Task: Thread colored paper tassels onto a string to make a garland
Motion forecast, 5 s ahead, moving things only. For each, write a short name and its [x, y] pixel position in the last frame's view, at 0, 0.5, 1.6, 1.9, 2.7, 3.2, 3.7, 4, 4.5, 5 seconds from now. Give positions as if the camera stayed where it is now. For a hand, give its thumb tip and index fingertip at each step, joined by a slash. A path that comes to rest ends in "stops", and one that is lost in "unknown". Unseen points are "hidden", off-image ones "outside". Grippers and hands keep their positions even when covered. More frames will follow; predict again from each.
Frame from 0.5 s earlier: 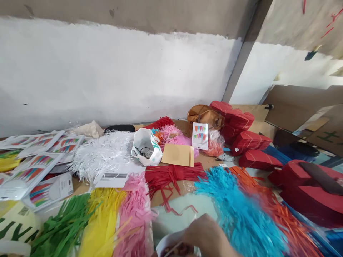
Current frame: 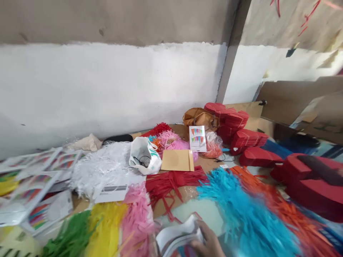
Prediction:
printed garland package: [180, 244] [189, 241] [192, 245] [190, 238] [192, 245] [191, 243] [191, 240] [191, 238] [191, 239] [199, 244]
multicolored tassel bundle: hidden hidden hidden hidden hidden [185, 226] [186, 225] [185, 223] [186, 229] [187, 233]
right hand: [194, 242]/[191, 224] [198, 221]/[194, 214] [198, 227]/[194, 218] [198, 226]/[193, 211] [194, 218]/[193, 213] [193, 216]/[192, 218] [197, 212]/[190, 208] [198, 206]/[196, 208] [197, 217]/[193, 212] [197, 220]/[194, 215]

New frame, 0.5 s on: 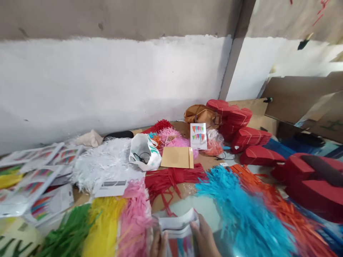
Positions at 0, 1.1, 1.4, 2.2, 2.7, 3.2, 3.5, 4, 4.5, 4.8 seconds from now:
printed garland package: [180, 239] [181, 243] [180, 236] [181, 243] [181, 241] [181, 238] [181, 237] [181, 238] [189, 243] [191, 248]
multicolored tassel bundle: hidden hidden hidden hidden [175, 224] [177, 224] [176, 221] [176, 228] [178, 232] [179, 234]
left hand: [161, 232]/[158, 229] [164, 230]/[164, 224] [164, 230]/[164, 222] [165, 229]/[164, 219] [165, 229]/[165, 221] [164, 229]/[163, 221] [164, 229]/[164, 221] [165, 227]/[165, 221] [181, 213]/[185, 217] [182, 217]/[186, 224]
right hand: [189, 220]/[185, 213] [189, 226]/[186, 216] [189, 224]/[184, 209] [185, 216]/[185, 211] [184, 214]/[184, 216] [189, 211]/[182, 207] [190, 205]/[188, 206] [188, 215]/[185, 211] [188, 219]/[185, 213] [191, 220]/[192, 215]

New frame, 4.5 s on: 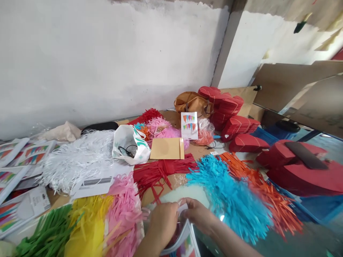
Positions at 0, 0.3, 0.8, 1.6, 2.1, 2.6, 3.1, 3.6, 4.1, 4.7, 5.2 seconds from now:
printed garland package: [182, 239] [184, 246] [177, 246] [178, 251] [177, 252] [177, 254] [178, 252] [179, 253] [181, 254] [184, 252] [184, 255]
multicolored tassel bundle: [171, 230] [172, 232] [173, 237] [178, 241] [176, 238] [177, 239] hidden hidden hidden hidden hidden
left hand: [174, 210]/[178, 213] [175, 214]/[180, 219] [162, 226]/[166, 220] [165, 237]/[160, 231] [162, 229]/[159, 237] [166, 242]/[167, 231] [166, 238]/[167, 229] [167, 239]/[170, 229] [174, 238]/[176, 229] [167, 234]/[175, 234] [174, 235]/[176, 233]
right hand: [181, 215]/[178, 209] [184, 217]/[185, 212] [188, 219]/[183, 215] [189, 222]/[186, 221] [187, 223]/[183, 221] [187, 221]/[183, 227] [184, 228]/[182, 221] [182, 231]/[180, 223] [179, 236]/[177, 229] [179, 236]/[176, 231] [181, 233]/[177, 229]

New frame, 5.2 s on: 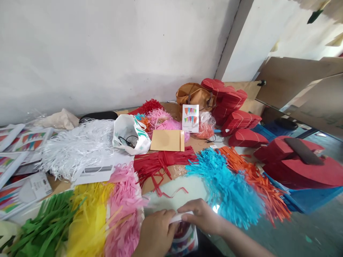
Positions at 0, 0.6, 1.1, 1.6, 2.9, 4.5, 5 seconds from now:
printed garland package: [183, 237] [179, 240] [175, 246] [170, 247] [191, 235] hidden hidden
left hand: [174, 220]/[176, 218] [167, 230]/[164, 219] [159, 241]/[158, 228] [164, 242]/[167, 231] [180, 222]/[186, 210] unknown
right hand: [181, 218]/[177, 215] [181, 219]/[178, 224] [170, 229]/[172, 228] [171, 236]/[172, 234] [197, 231]/[193, 214] [188, 193]/[183, 186] [179, 134]/[180, 137]

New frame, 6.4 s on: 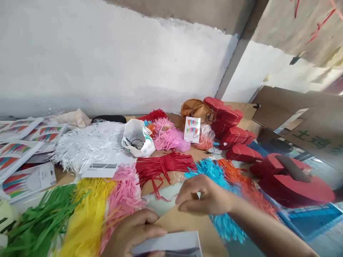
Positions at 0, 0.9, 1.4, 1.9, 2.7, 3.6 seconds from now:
printed garland package: [171, 247] [172, 232] [168, 225] [166, 209] [178, 201] [178, 197]
tan sticker backing sheet: [190, 225] [189, 211] [182, 198] [166, 201] [175, 194] [174, 190]
small round clear sticker: hidden hidden [196, 160] [179, 183] hidden hidden
left hand: [162, 246]/[165, 234] [161, 234]/[165, 220] [158, 214]/[159, 205] [167, 216]/[169, 208] [166, 209]/[170, 203] [165, 208]/[168, 199]
right hand: [180, 211]/[176, 207] [177, 203]/[172, 199] [204, 179]/[191, 168] [175, 209]/[179, 188] [176, 207]/[177, 206] [173, 201]/[176, 204]

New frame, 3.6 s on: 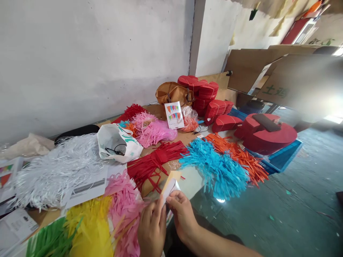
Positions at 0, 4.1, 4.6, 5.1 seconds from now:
printed garland package: [173, 191] [158, 116] stops
tan sticker backing sheet: [169, 184] [155, 133] stops
right hand: [168, 198]/[172, 199] [236, 148]/[231, 145] [228, 137]/[229, 137] [237, 134]/[238, 135]

